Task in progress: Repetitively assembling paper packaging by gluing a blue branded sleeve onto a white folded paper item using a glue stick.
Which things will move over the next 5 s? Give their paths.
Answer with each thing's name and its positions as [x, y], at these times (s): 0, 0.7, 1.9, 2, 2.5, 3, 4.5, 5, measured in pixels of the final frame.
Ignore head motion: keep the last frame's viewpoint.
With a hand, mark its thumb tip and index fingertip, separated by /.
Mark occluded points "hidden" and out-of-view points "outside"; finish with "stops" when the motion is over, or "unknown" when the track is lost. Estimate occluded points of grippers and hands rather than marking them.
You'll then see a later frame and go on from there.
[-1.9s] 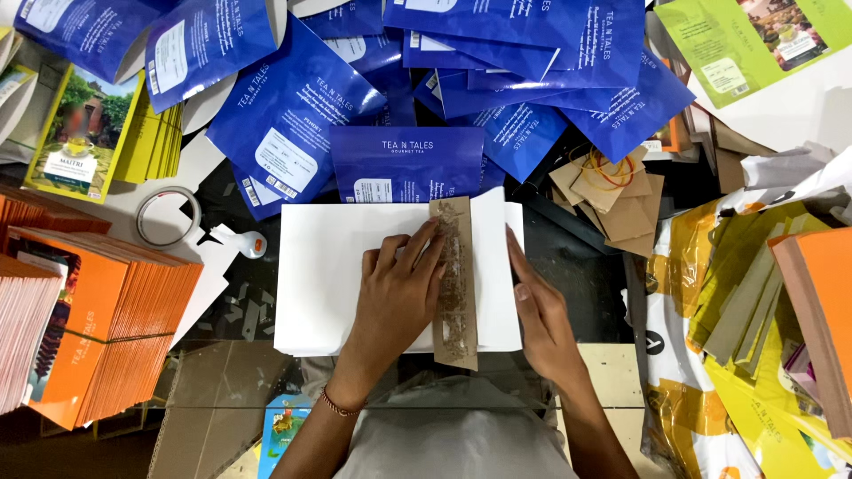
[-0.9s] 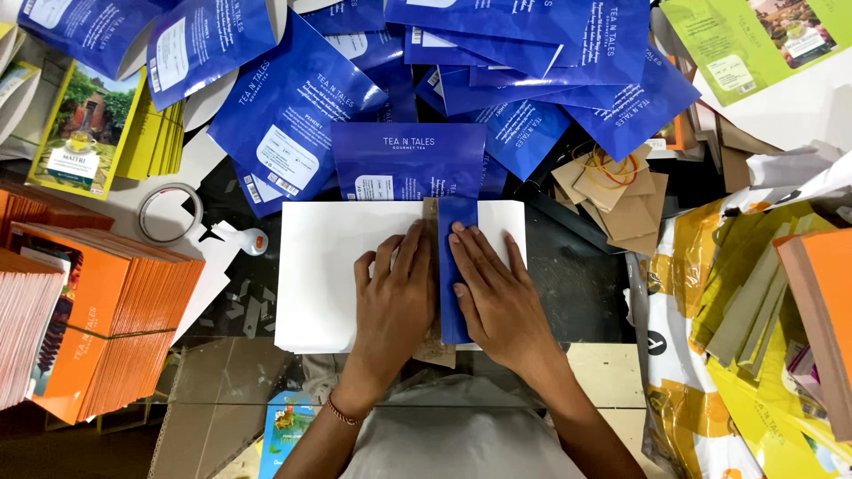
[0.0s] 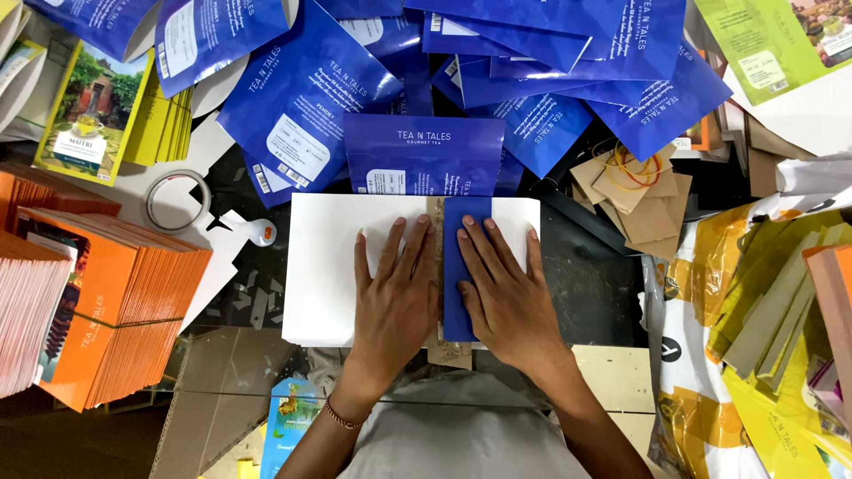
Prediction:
small white glue bottle: [256, 230] [256, 230] [245, 227] [235, 232] [382, 320] [390, 327] [395, 220] [365, 215]
left hand: [426, 277]/[436, 230] [427, 268]/[440, 221] [253, 227]/[243, 221] [241, 232]/[236, 218] [392, 328]/[394, 309] [401, 328]/[406, 325] [412, 215]/[408, 215] [372, 212]/[380, 201]
right hand: [463, 281]/[456, 235] [465, 283]/[458, 238] [460, 290]/[455, 252] [461, 289]/[456, 257] [462, 311]/[457, 260] [460, 312]/[463, 275] stops

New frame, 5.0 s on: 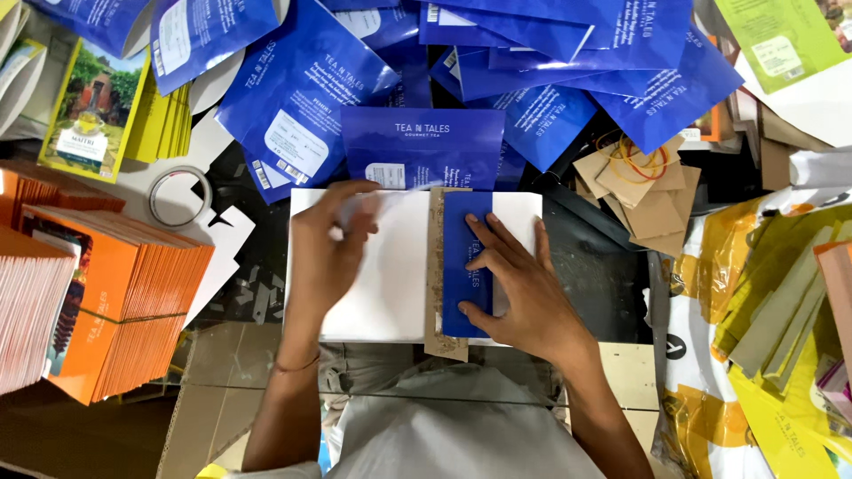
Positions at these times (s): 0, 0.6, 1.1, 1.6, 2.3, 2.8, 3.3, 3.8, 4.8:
blue tea sleeve with white inside: [390, 263] [388, 266] [390, 263] [387, 263] [438, 265] stops
small white glue bottle: [362, 208] [248, 264] stops
left hand: [368, 205]/[376, 193] [258, 265]/[247, 250] [260, 290]/[246, 278] [296, 300]/[281, 305] [429, 244]/[413, 177] [451, 246]/[449, 197] [454, 249]/[451, 200] [452, 251]/[452, 203] [447, 300]/[453, 262]

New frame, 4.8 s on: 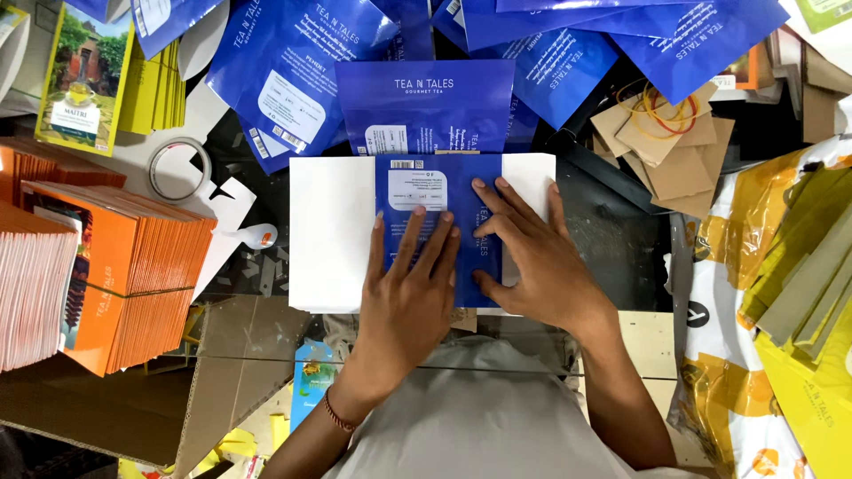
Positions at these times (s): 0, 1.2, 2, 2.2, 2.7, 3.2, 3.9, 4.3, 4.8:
blue tea sleeve with white inside: [438, 230] [437, 234] [440, 232] [440, 234] [437, 234] [434, 233] [436, 230] [432, 231] [449, 202]
left hand: [454, 270]/[459, 230] [469, 304]/[461, 259] [469, 266]/[463, 229] [465, 303]/[459, 266] [391, 252]/[357, 211] [408, 284]/[373, 217] [416, 314]/[400, 244] [412, 312]/[394, 250] [405, 301]/[396, 262]
right hand: [477, 276]/[480, 247] [478, 276]/[480, 247] [477, 276]/[482, 248] [478, 275]/[482, 249] [480, 259]/[499, 208] [450, 336]/[459, 323] [464, 331]/[457, 321] [470, 326]/[487, 297] [490, 268]/[530, 201]

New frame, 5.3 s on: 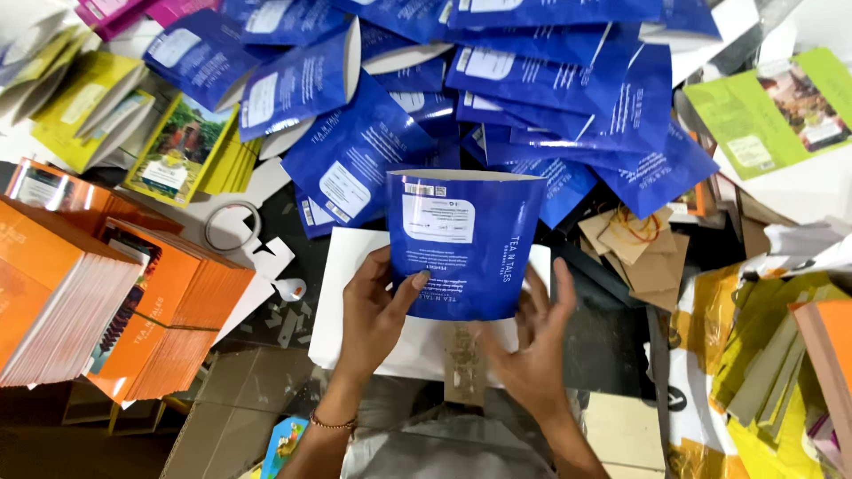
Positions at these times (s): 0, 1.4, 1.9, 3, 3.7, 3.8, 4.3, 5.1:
blue tea sleeve with white inside: [462, 243] [376, 5] [398, 58] [398, 58] [398, 58] [398, 58] [398, 58] hidden
blue tea sleeve with white inside: [429, 323] [429, 323] [429, 323] [429, 323] [424, 301] [417, 300] stops
brown cardboard strip: [465, 353] [466, 334] [473, 325] [479, 310] [477, 310] [477, 311] [456, 311] [456, 311]
left hand: [420, 277]/[409, 244] [387, 70]/[395, 65] [453, 296]/[455, 260] [499, 321]/[487, 269] [489, 314]/[484, 267] [489, 314]/[484, 268] [459, 313]/[465, 272] [428, 310]/[422, 270]
right hand: [485, 322]/[556, 265] [474, 330]/[507, 270] [507, 331]/[527, 292] [529, 338]/[557, 291] [536, 328]/[531, 271] [520, 322]/[518, 269] [481, 317]/[477, 274] [473, 319]/[474, 275]

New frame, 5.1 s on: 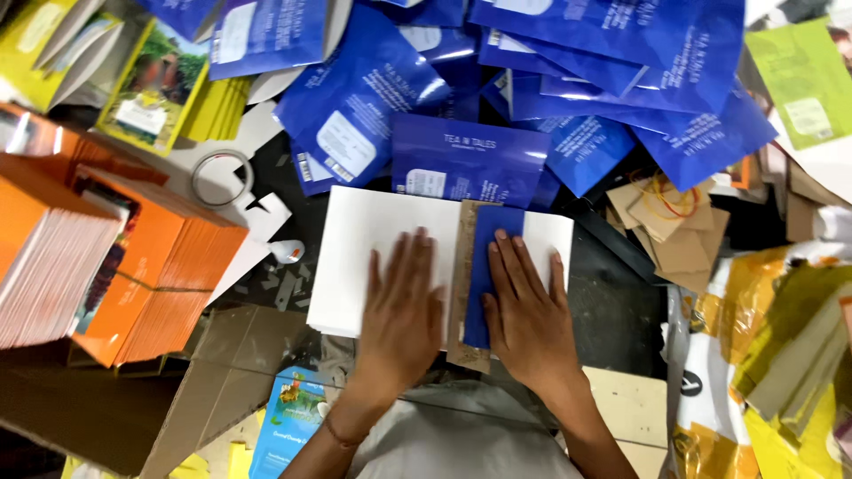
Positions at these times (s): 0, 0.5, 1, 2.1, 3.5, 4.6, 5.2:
small white glue bottle: [284, 249] [284, 249] [284, 249] [259, 223] [398, 309] [412, 280] [424, 218]
left hand: [437, 284]/[433, 240] [352, 272]/[317, 261] [331, 273]/[329, 291] [247, 250]/[285, 219] [401, 308]/[408, 295] [431, 276]/[436, 273] [444, 207]/[440, 209]
right hand: [485, 294]/[489, 246] [486, 295]/[491, 245] [488, 293]/[494, 244] [485, 294]/[486, 246] [491, 300]/[488, 259] [486, 307]/[489, 275] [487, 306]/[489, 275]

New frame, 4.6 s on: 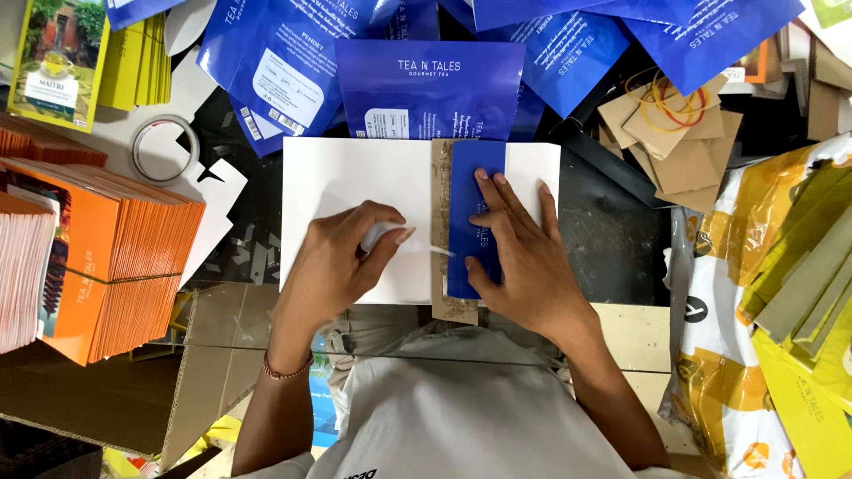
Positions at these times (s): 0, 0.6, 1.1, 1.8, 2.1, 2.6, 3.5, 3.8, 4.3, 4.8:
small white glue bottle: [386, 238] [390, 166] [382, 175] [334, 281] [223, 230] [242, 224] [242, 238] [246, 230] [247, 225] [233, 231]
left hand: [400, 233]/[406, 229] [404, 151]/[401, 155] [393, 162]/[391, 164] [347, 275]/[360, 260] [236, 245]/[231, 226] [251, 225]/[235, 218] [259, 250]/[207, 225] [256, 244]/[229, 226] [258, 236]/[239, 227] [283, 266]/[266, 253]

